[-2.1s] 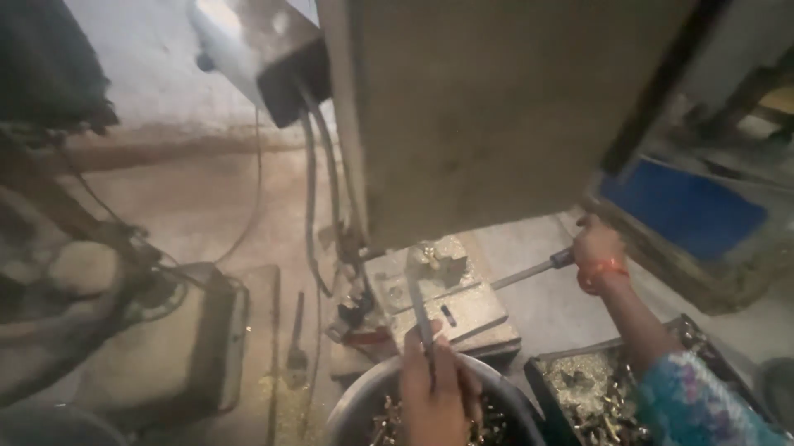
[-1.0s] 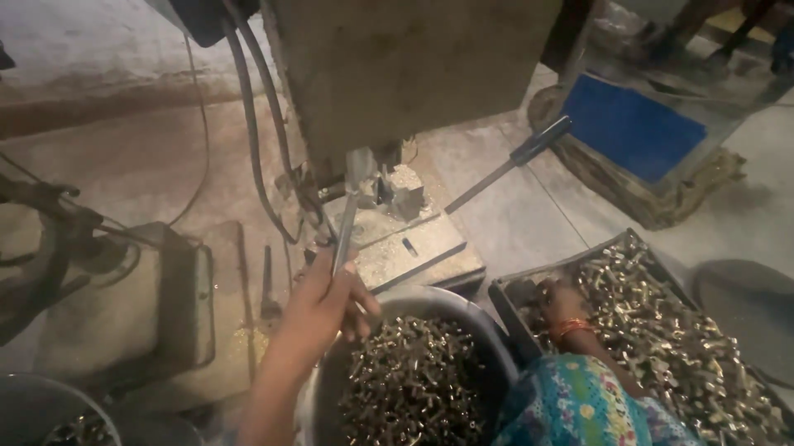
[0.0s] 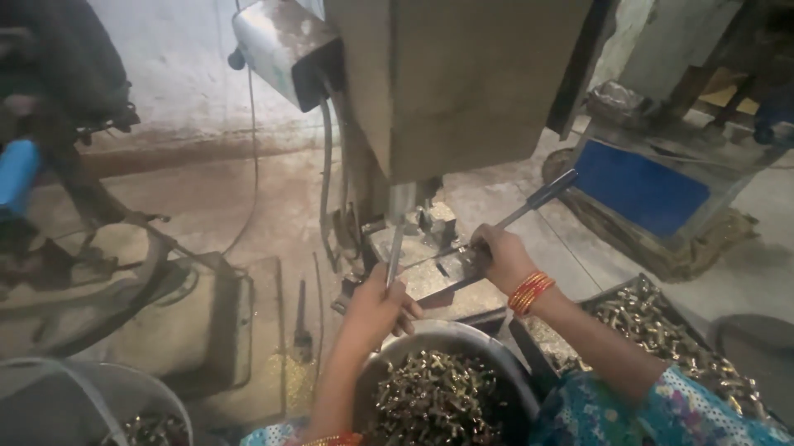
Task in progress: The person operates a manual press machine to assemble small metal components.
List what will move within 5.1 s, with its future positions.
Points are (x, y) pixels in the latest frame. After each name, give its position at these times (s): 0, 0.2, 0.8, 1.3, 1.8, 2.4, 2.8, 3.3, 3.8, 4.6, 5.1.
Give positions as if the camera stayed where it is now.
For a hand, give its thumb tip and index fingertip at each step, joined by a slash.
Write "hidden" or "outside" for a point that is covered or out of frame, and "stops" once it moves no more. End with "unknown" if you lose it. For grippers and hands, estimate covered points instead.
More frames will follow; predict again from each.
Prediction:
press lever with dark grip: (531, 204) (531, 204) (531, 204) (531, 204) (531, 204) (517, 217) (511, 228) (514, 206) (522, 200) stops
flat metal clamp handle: (395, 254) (391, 256) (398, 255) (407, 256) (402, 256) (416, 250) (407, 245) (410, 252) (388, 250) stops
small brass component: (465, 254) (466, 255) (425, 222) (426, 218) (425, 217) (419, 207) (419, 207) (419, 207) hidden hidden hidden
small brass component: hidden hidden hidden hidden hidden hidden hidden hidden hidden (539, 286) (434, 230)
left hand: (402, 282)/(402, 271) (394, 282)/(393, 267) (402, 285)/(405, 267) (415, 280)/(420, 281) (413, 282)/(412, 287) (433, 269)/(435, 259) (420, 270)/(423, 255) (425, 270)/(430, 277) (391, 271)/(396, 271) (395, 268)/(400, 263) (394, 269)/(400, 261)
right hand: (481, 251)/(476, 243) (482, 255)/(475, 246) (436, 246)/(437, 232) (438, 239)/(436, 225) (436, 235)/(437, 225) (547, 173)/(557, 169) (550, 196)/(551, 196) (548, 168)/(549, 159) (540, 334)/(537, 327) (560, 277)/(544, 273) (447, 244)/(447, 232)

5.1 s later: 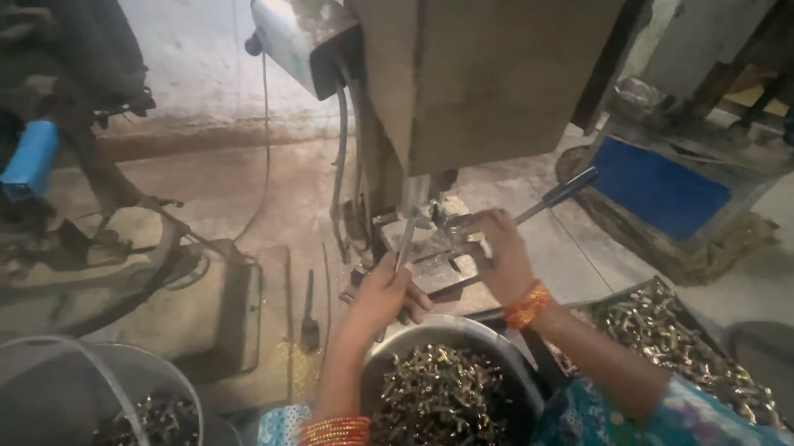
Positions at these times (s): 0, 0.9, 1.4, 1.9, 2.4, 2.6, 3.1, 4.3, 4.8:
press lever with dark grip: (546, 202) (525, 220) (519, 228) (532, 200) (538, 201) (538, 201) (538, 201) (538, 201) (520, 208)
flat metal clamp handle: (404, 245) (424, 248) (419, 238) (414, 247) (401, 245) (399, 244) (403, 238) (402, 251) (413, 246)
small brass component: (449, 228) (428, 207) (428, 207) (428, 207) hidden hidden hidden hidden hidden
left hand: (408, 266)/(414, 258) (442, 268)/(443, 257) (435, 261)/(435, 249) (428, 271)/(430, 275) (407, 279)/(406, 267) (402, 276)/(409, 264) (406, 271)/(410, 258) (405, 272)/(408, 264) (420, 271)/(425, 271)
right hand: (464, 243)/(465, 230) (560, 174)/(566, 170) (559, 200)/(557, 193) (570, 186)/(580, 163) (570, 364)/(570, 334) (568, 349)/(572, 317) (556, 343)/(555, 329) (451, 237)/(447, 225) (524, 157)/(542, 124)

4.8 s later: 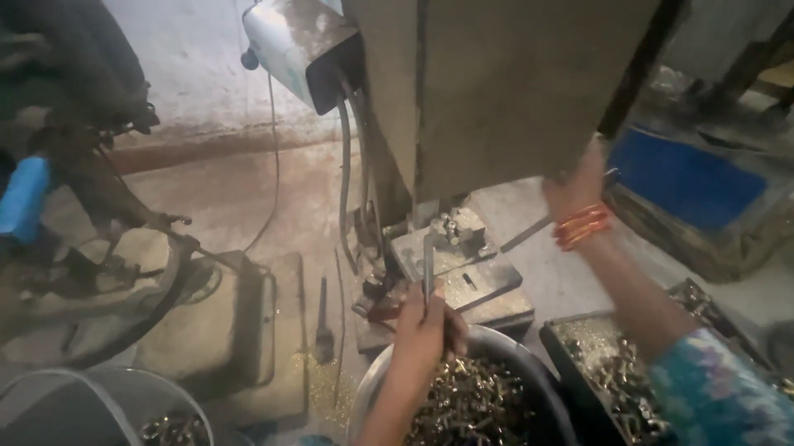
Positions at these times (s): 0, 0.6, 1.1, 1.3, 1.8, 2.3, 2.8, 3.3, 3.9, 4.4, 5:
press lever with dark grip: (543, 223) (556, 206) (556, 206) (547, 212) (542, 225) (547, 219) (559, 206) (559, 206) (559, 206) (559, 206) (550, 214)
flat metal clamp handle: (428, 269) (423, 265) (445, 269) (447, 270) (435, 257) (444, 252) (418, 254) (416, 251) (415, 266) (411, 259) (445, 267)
small brass component: hidden hidden hidden hidden hidden hidden hidden hidden (597, 290) (445, 225) (455, 214)
left hand: (437, 297)/(443, 295) (433, 290)/(442, 304) (463, 283)/(458, 279) (465, 285)/(471, 289) (454, 279)/(452, 268) (461, 275)/(465, 270) (421, 282)/(430, 296) (420, 282)/(425, 275) (422, 285)/(425, 279) (415, 280)/(421, 276) (468, 290)/(472, 290)
right hand: (546, 167)/(564, 131) (457, 276)/(451, 247) (474, 274)/(466, 242) (557, 182)/(558, 155) (581, 185)/(577, 184) (587, 179)/(588, 177) (618, 248)/(614, 231) (577, 339)/(585, 332) (597, 293)/(599, 291) (456, 250)/(453, 238) (564, 165)/(570, 155)

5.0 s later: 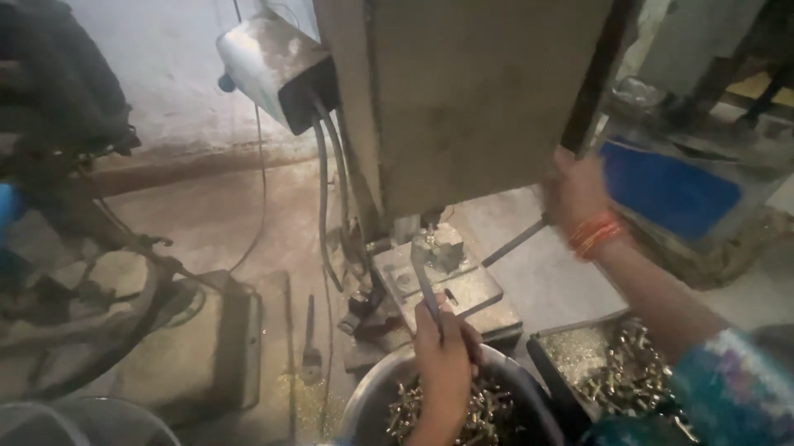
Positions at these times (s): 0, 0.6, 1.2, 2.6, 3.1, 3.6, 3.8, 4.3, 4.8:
press lever with dark grip: (531, 232) (538, 244) (545, 221) (546, 221) (546, 221) (546, 221) (546, 221) (529, 233) (523, 235)
flat metal clamp handle: (426, 289) (421, 287) (424, 270) (404, 265) (406, 274) (407, 276) (424, 283) (421, 284) (422, 265)
small brass component: hidden hidden hidden hidden (549, 274) (425, 254) (422, 249) (423, 207) (423, 207)
left hand: (448, 311)/(453, 311) (436, 311)/(437, 300) (443, 301)/(449, 302) (409, 292)/(415, 285) (409, 298)/(412, 301) (418, 308)/(423, 307) (448, 304)/(459, 315) (438, 306)/(439, 290) (441, 284)/(447, 276)
right hand: (543, 183)/(548, 174) (586, 201)/(582, 209) (580, 187)/(589, 168) (570, 357)/(571, 349) (552, 279)/(555, 268) (439, 262)/(440, 252) (453, 252)/(447, 241) (576, 183)/(574, 172) (563, 199)/(562, 196)

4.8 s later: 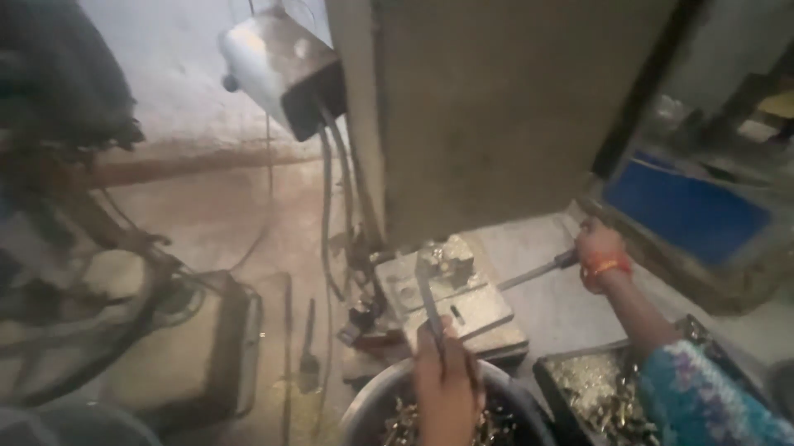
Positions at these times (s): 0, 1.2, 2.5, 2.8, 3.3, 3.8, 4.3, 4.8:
press lever with dark grip: (542, 270) (569, 264) (569, 264) (569, 264) (548, 263) (546, 266) (569, 259) (569, 259)
flat metal clamp handle: (431, 310) (406, 309) (405, 321) (433, 316) (435, 317) (439, 306) (408, 311) (406, 314)
small brass component: hidden hidden (440, 288) (442, 280) (442, 260) (442, 260) hidden hidden
left hand: (451, 335)/(458, 324) (412, 344)/(420, 333) (407, 346)/(414, 335) (458, 351)/(478, 377) (458, 345)/(465, 339) (456, 333)/(466, 340) (412, 345)/(413, 324) (414, 351)/(413, 346)
right hand: (587, 230)/(585, 225) (577, 387)/(580, 382) (455, 314)/(453, 297) (461, 296)/(457, 284) (592, 218)/(598, 215) (588, 238)/(592, 236) (631, 279)/(655, 245) outside/(621, 422)

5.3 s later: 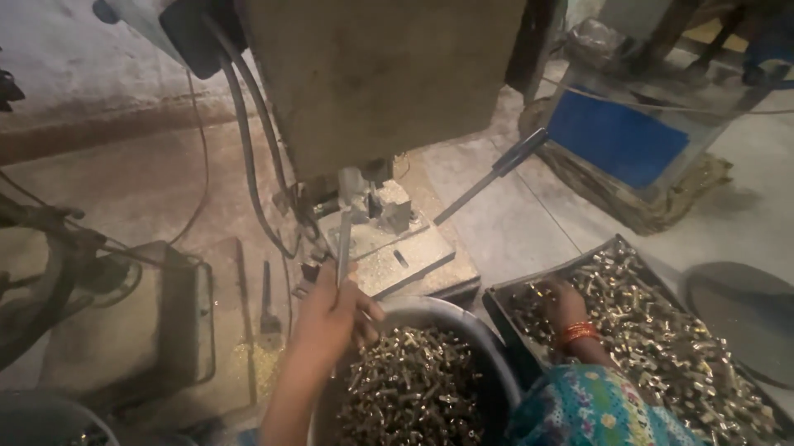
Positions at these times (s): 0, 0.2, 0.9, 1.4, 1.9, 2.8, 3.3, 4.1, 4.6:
press lever with dark grip: (491, 176) (491, 176) (491, 176) (491, 176) (491, 176) (490, 196) (486, 196) (499, 177) (499, 177)
flat metal clamp handle: (342, 248) (344, 247) (349, 242) (344, 252) (334, 253) (376, 245) (374, 246) (350, 242) (350, 249)
small brass component: hidden hidden hidden (518, 279) (371, 213) (381, 193) (381, 193) hidden hidden
left hand: (353, 281)/(355, 267) (352, 283)/(343, 259) (358, 273)/(364, 267) (346, 281)/(352, 278) (337, 284)/(345, 270) (392, 262)/(393, 246) (395, 266)/(400, 260) (356, 275)/(364, 268) (355, 277)/(363, 267)
right hand: (545, 294)/(543, 281) (544, 296)/(540, 285) (535, 290)/(537, 290) (517, 279)/(524, 276) (375, 235)/(382, 225) (530, 145)/(527, 143) (528, 146)/(528, 136) (523, 303)/(525, 288) (510, 249)/(511, 245)

